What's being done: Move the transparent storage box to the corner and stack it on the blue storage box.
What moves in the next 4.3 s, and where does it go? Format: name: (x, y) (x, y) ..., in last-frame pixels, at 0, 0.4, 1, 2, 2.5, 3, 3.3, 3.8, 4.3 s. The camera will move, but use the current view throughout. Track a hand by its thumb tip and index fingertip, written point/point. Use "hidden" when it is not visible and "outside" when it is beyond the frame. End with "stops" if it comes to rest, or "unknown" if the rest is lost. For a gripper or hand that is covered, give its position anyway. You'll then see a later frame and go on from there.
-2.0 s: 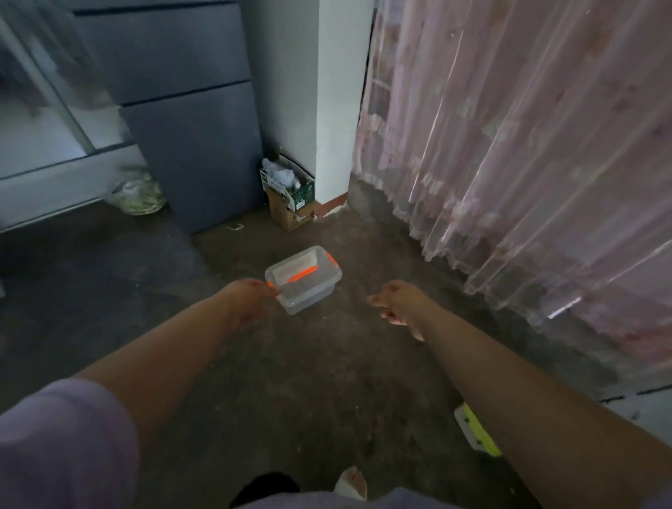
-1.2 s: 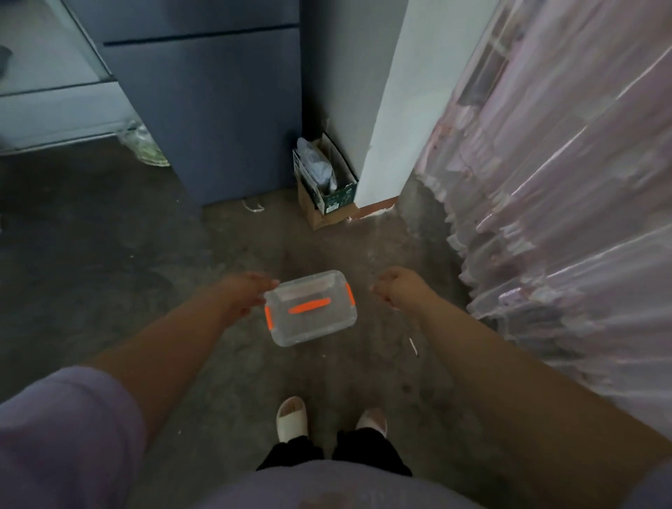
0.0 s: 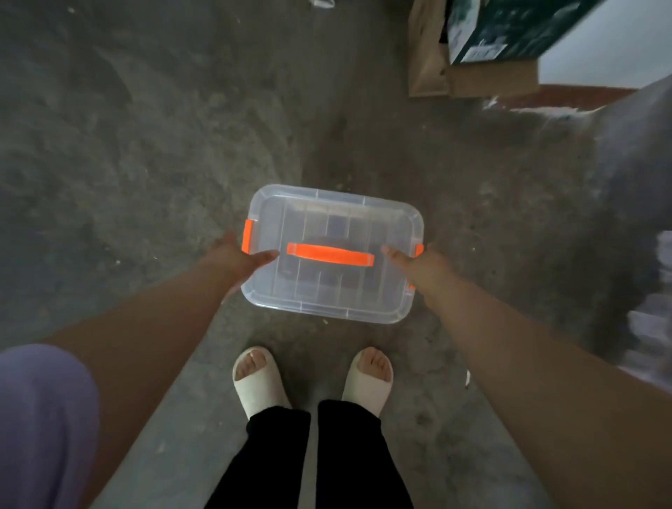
transparent storage box with orange handle: (332, 254) (332, 255) (304, 234) hidden hidden hidden hidden hidden hidden
left hand: (277, 249)/(235, 233) (287, 246)/(248, 235) (216, 224)/(148, 198) unknown
right hand: (378, 241)/(412, 250) (371, 248)/(414, 245) (382, 219)/(443, 196) unknown

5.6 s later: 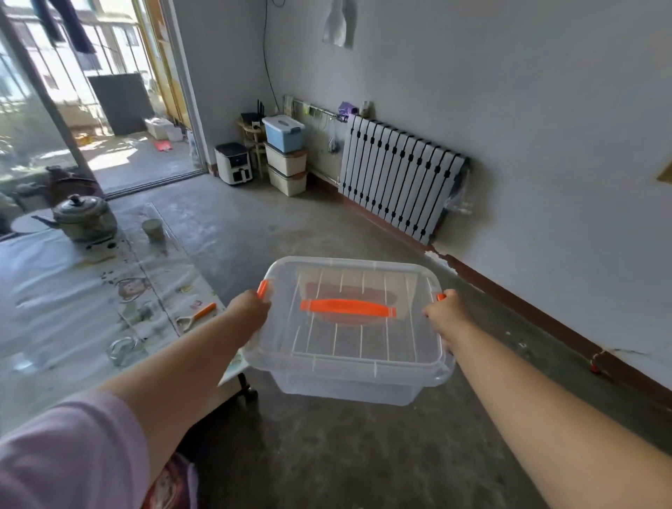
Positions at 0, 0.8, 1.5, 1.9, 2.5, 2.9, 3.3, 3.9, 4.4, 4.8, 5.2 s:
transparent storage box with orange handle: (349, 322) (307, 179) (270, 124) (229, 111) (215, 93) (222, 77) (235, 80) (268, 87) (280, 101) (283, 107) (283, 108)
left hand: (269, 292)/(264, 310) (261, 162)/(257, 173) (234, 114)/(229, 121) (196, 101)/(192, 106) (185, 79)/(183, 83) (195, 65)/(193, 69) (212, 66)/(211, 69) (251, 72)/(251, 76) (264, 88)/(268, 90) (268, 95)/(272, 96) (268, 95)/(272, 96)
right hand: (427, 311)/(432, 300) (346, 161)/(351, 159) (297, 106)/(300, 106) (256, 97)/(260, 95) (238, 83)/(243, 83) (243, 69)/(248, 68) (254, 74)/(261, 74) (282, 83)/(289, 85) (288, 94)/(294, 98) (289, 101)/(294, 103) (288, 103)/(297, 105)

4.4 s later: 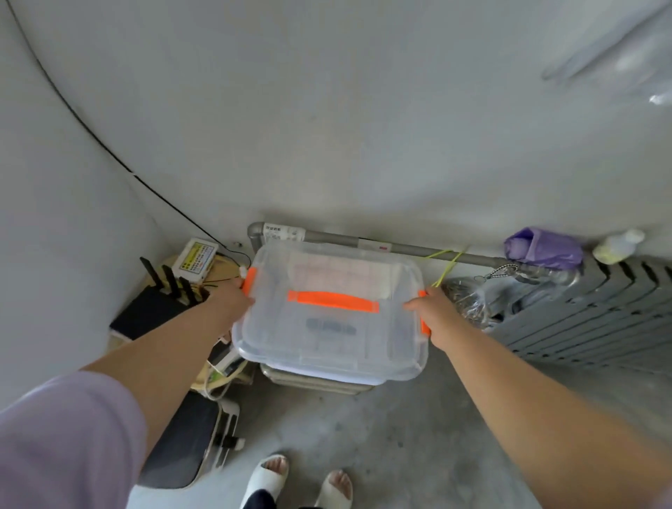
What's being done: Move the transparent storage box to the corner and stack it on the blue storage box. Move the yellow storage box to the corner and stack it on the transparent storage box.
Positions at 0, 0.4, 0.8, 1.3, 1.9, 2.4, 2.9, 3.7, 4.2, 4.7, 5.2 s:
left hand: (252, 302)/(254, 283) (263, 297)/(258, 276) (264, 299)/(261, 278) (280, 288)/(276, 260) (466, 350)/(461, 319) outside outside outside unknown
right hand: (402, 308)/(412, 299) (395, 315)/(404, 302) (392, 319)/(408, 299) (403, 318)/(430, 301) (576, 447)/(617, 458) outside outside unknown

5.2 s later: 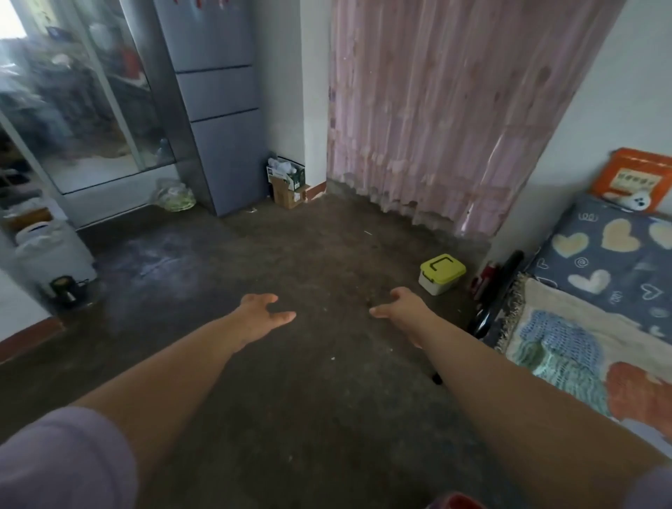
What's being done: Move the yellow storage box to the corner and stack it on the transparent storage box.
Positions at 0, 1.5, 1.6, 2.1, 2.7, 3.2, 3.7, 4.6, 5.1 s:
yellow-lidded storage box: (442, 274) (442, 274) (442, 274) (442, 274) (442, 274) (440, 274) (436, 270) (415, 195) (391, 154)
left hand: (295, 314)/(275, 299) (439, 175)/(428, 178) (441, 175)/(430, 179) (442, 192)/(432, 197) (437, 246)/(427, 251) (432, 268)/(420, 275) (429, 262)/(416, 265) (406, 185)/(392, 182) (379, 141)/(360, 146)
right hand: (368, 308)/(391, 293) (465, 179)/(477, 185) (466, 179)/(477, 185) (464, 197)/(471, 202) (451, 244)/(458, 245) (447, 259)/(456, 258) (446, 258)/(456, 259) (430, 185)/(441, 190) (405, 139)/(413, 145)

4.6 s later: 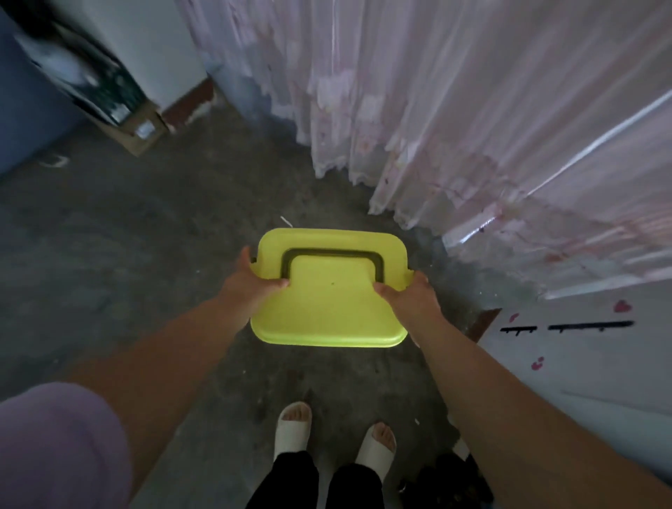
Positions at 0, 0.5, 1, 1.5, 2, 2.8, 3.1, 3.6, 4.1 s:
yellow-lidded storage box: (330, 288) (172, 218) outside hidden hidden hidden hidden hidden hidden
left hand: (289, 283)/(255, 249) (68, 191)/(3, 193) outside unknown
right hand: (372, 283)/(410, 277) (224, 167)/(299, 156) outside unknown

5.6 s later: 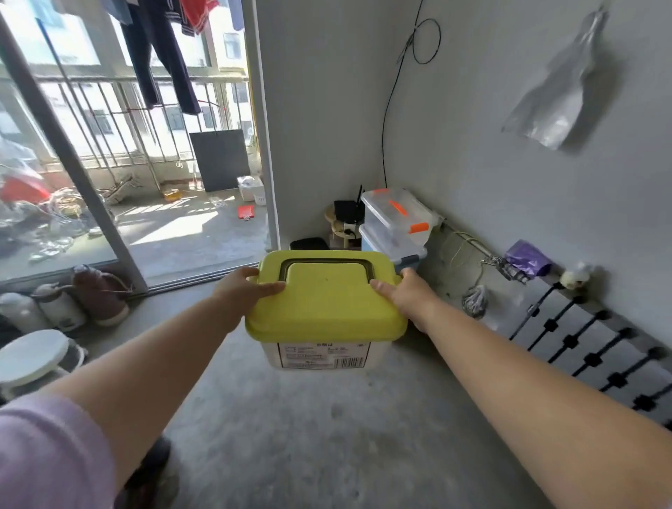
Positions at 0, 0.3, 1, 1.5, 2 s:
yellow-lidded storage box: (327, 304) (302, 252) (323, 187) (381, 165) (397, 173)
left hand: (290, 282)/(266, 270) (272, 231)/(257, 226) (308, 169)/(302, 166) (368, 150)/(364, 149) (389, 161)/(392, 159)
right hand: (368, 276)/(393, 273) (334, 229)/(357, 234) (349, 178)/(368, 185) (402, 160)/(420, 169) (413, 174)/(428, 185)

